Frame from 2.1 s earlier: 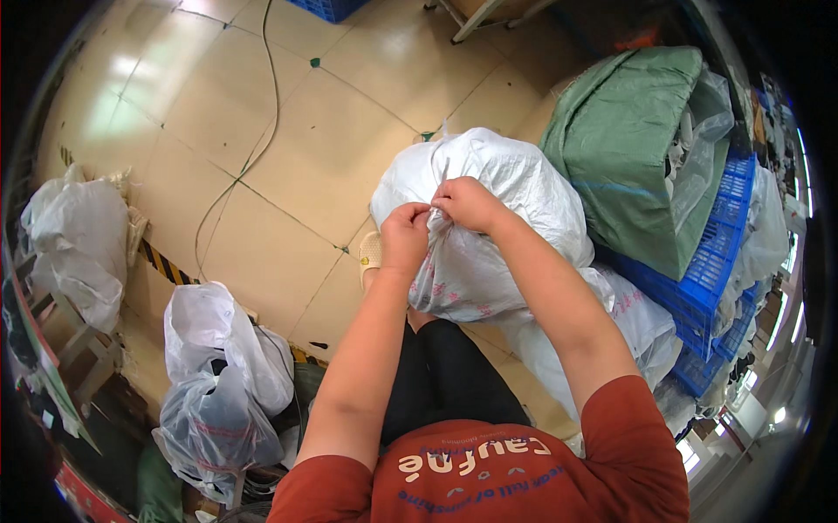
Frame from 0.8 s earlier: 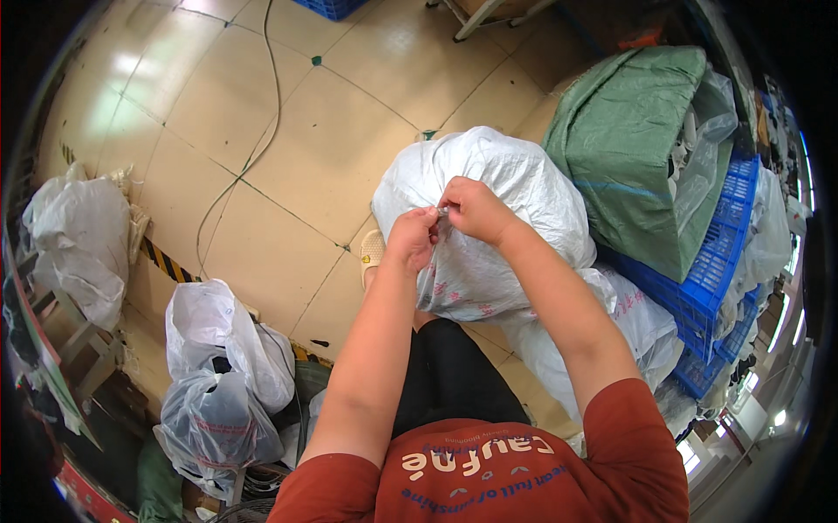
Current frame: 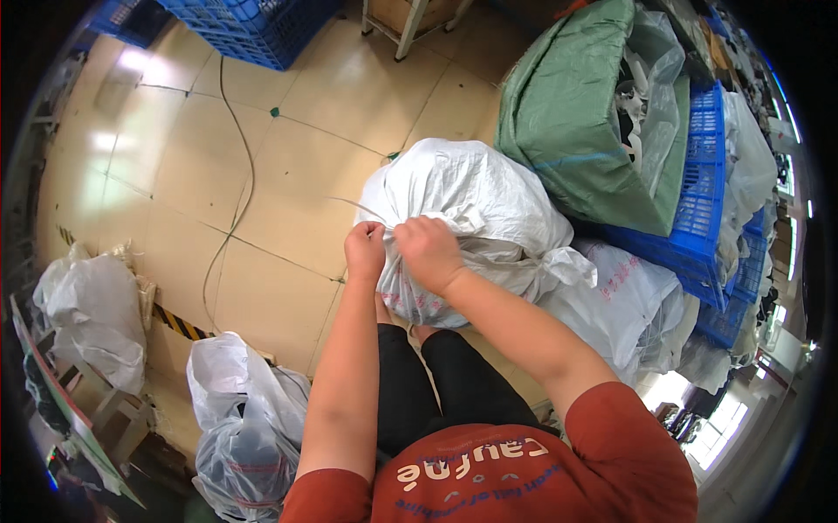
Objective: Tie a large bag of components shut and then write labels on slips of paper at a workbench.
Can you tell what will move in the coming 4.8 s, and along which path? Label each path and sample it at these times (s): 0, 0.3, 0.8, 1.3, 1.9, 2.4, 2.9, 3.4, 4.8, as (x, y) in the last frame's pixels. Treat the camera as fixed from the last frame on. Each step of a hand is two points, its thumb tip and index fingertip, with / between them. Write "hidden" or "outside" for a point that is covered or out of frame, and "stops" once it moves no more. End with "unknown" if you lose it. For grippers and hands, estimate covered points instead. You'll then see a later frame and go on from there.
large white woven sack: (465, 222) (466, 225) (470, 230) (473, 232) (496, 256) (492, 244) (492, 244) (492, 244) hidden
thin white tie string: (380, 222) (361, 229) (393, 221) (385, 216) hidden hidden hidden hidden hidden
left hand: (380, 229)/(379, 229) (379, 233)/(378, 234) (376, 221)/(371, 222) (471, 238)/(479, 226) (483, 263)/(486, 257) (348, 215)/(353, 200) (164, 181)/(163, 188) (235, 85)/(229, 89) unknown
right hand: (406, 247)/(406, 245) (417, 244)/(415, 240) (414, 254)/(414, 254) (507, 274)/(511, 268) (506, 317)/(508, 314) unknown

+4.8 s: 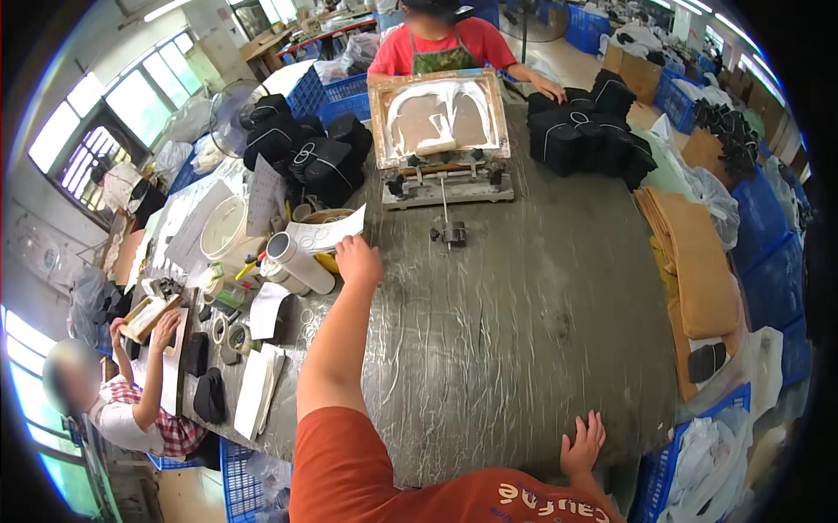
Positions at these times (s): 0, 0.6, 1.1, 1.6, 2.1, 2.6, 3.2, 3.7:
pad of printed paper slips: (327, 231) (321, 238) (315, 236) (323, 224) (300, 227) (300, 221) (460, 364) (471, 372)
left hand: (373, 253)/(356, 243) (350, 245)/(348, 240) (341, 236)/(338, 230) (328, 234)/(323, 227) (310, 236)/(310, 232) (306, 236)/(303, 229) (479, 404)/(484, 390) (482, 386)/(480, 386)

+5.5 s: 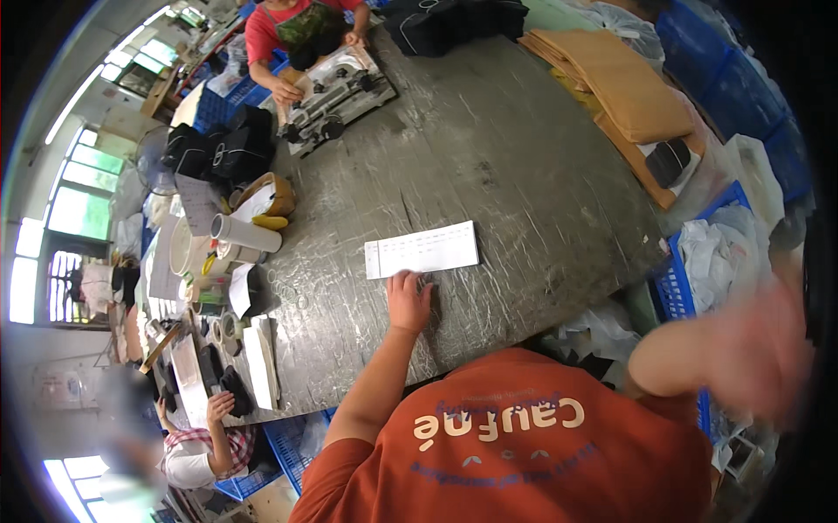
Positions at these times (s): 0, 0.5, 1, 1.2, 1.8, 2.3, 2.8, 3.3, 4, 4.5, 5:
pad of printed paper slips: (422, 250) (423, 249) (416, 248) (401, 250) (406, 244) (424, 245) (424, 250) (420, 248) (426, 248) (442, 258) (443, 267)
left hand: (432, 285)/(422, 274) (445, 279)/(438, 257) (444, 261)/(436, 247) (435, 257)/(429, 241) (396, 250)/(416, 245) (393, 250)/(411, 245) (414, 253)/(430, 246) (440, 265)/(436, 249) (422, 280)/(415, 225) (434, 289)/(427, 239) (430, 303)/(422, 251)
right hand: (756, 293)/(763, 296) (466, 255)/(466, 248) (436, 243)/(450, 218) (427, 254)/(436, 219) (429, 247)/(430, 228) (467, 240)/(468, 224) (439, 252)/(443, 245) (464, 244)/(459, 239) (438, 247)/(443, 235) (463, 257)/(468, 248) (474, 255)/(480, 248)

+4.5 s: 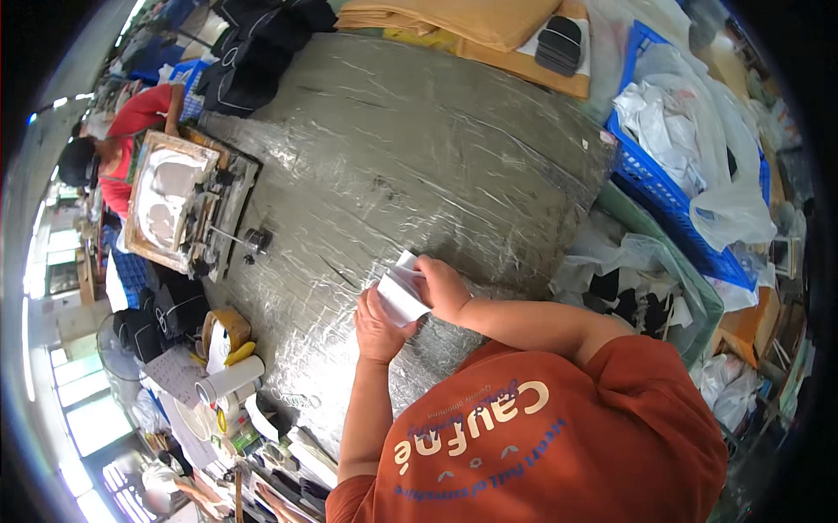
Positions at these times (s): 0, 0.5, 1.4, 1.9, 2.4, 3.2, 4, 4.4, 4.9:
pad of printed paper slips: (399, 293) (406, 299) (391, 324) (388, 330) (184, 339) hidden hidden hidden (215, 335)
long white paper slip: hidden (412, 285) (469, 206) (469, 206) (466, 208) (477, 211) (543, 220) (532, 234) (519, 242)
left hand: (412, 322)/(374, 287) (418, 336)/(378, 298) (395, 332)/(370, 317) (379, 335)/(365, 319) (190, 325)/(187, 307) (211, 317)/(206, 308) (498, 273)/(508, 258) (496, 257)/(494, 260) (503, 277)/(498, 279)
right hand: (416, 281)/(416, 269) (426, 269)/(427, 259) (428, 296)/(404, 255) (411, 304)/(412, 296) (439, 214)/(432, 205) (521, 197)/(526, 192) (540, 273)/(543, 268) (526, 267)/(528, 262) (534, 275)/(536, 276)

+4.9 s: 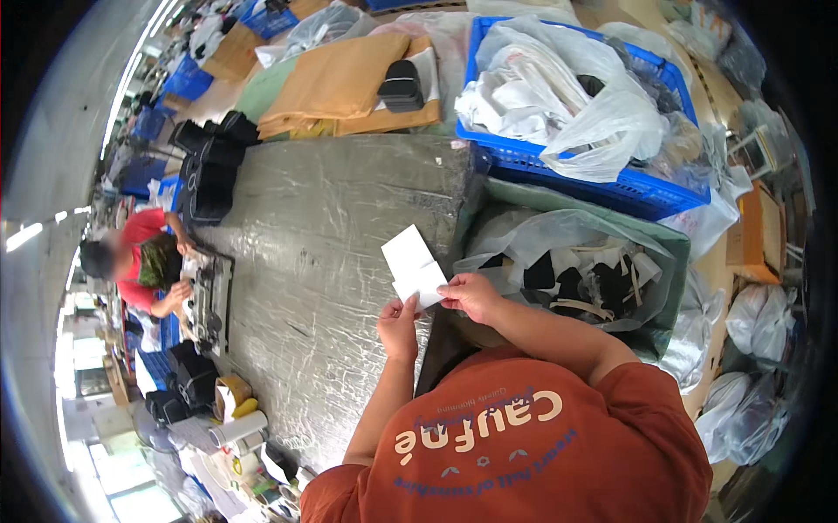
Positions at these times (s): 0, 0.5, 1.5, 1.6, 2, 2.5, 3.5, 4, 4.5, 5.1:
long white paper slip: (415, 267) (412, 278) (416, 277) (414, 278) (414, 270) (402, 275) (341, 366) (343, 411) (358, 408) (360, 423)
small white paper piece: hidden hidden hidden hidden hidden hidden hidden hidden (360, 383) (362, 341)
left hand: (411, 299)/(410, 303) (409, 307)/(409, 315) (425, 311)/(422, 311) (425, 312)/(422, 311) (427, 309)/(419, 306) (426, 312)/(426, 313) (349, 383)/(341, 380) (342, 389)/(345, 390) (350, 388)/(357, 392) (342, 408)/(346, 408)
right hand: (439, 289)/(444, 290) (436, 298)/(443, 299) (440, 295)/(450, 285) (438, 296)/(448, 285) (433, 305)/(434, 300) (436, 304)/(442, 306) (346, 358)/(339, 351) (349, 383)/(344, 376) (361, 378)/(358, 362) (362, 331)/(364, 321)

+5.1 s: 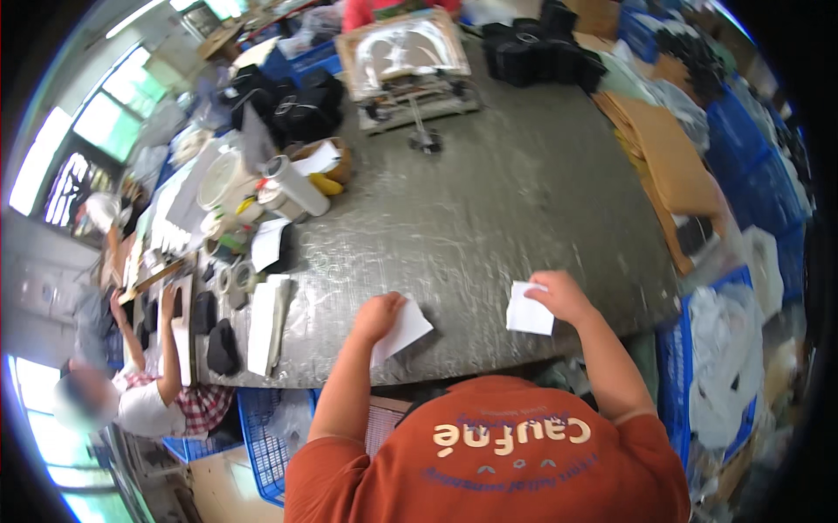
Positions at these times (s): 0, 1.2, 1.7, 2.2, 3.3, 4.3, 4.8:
small white paper piece: (530, 307) (462, 305) (462, 305) (462, 305) (462, 305) (466, 307) (474, 299)
black marker pen: hidden hidden hidden hidden (484, 310) (521, 299) (526, 304)
left hand: (401, 300)/(398, 301) (237, 204)/(236, 200) (256, 210)/(258, 210) (252, 211)/(248, 203) (448, 334)/(449, 336) (454, 333)/(459, 319) (477, 328)/(475, 312)
right hand: (524, 297)/(528, 291) (494, 330)/(495, 299) (497, 331)/(496, 300) (493, 328)/(493, 300) (497, 295)/(486, 290) (508, 295)/(498, 302) (523, 296)/(514, 302)

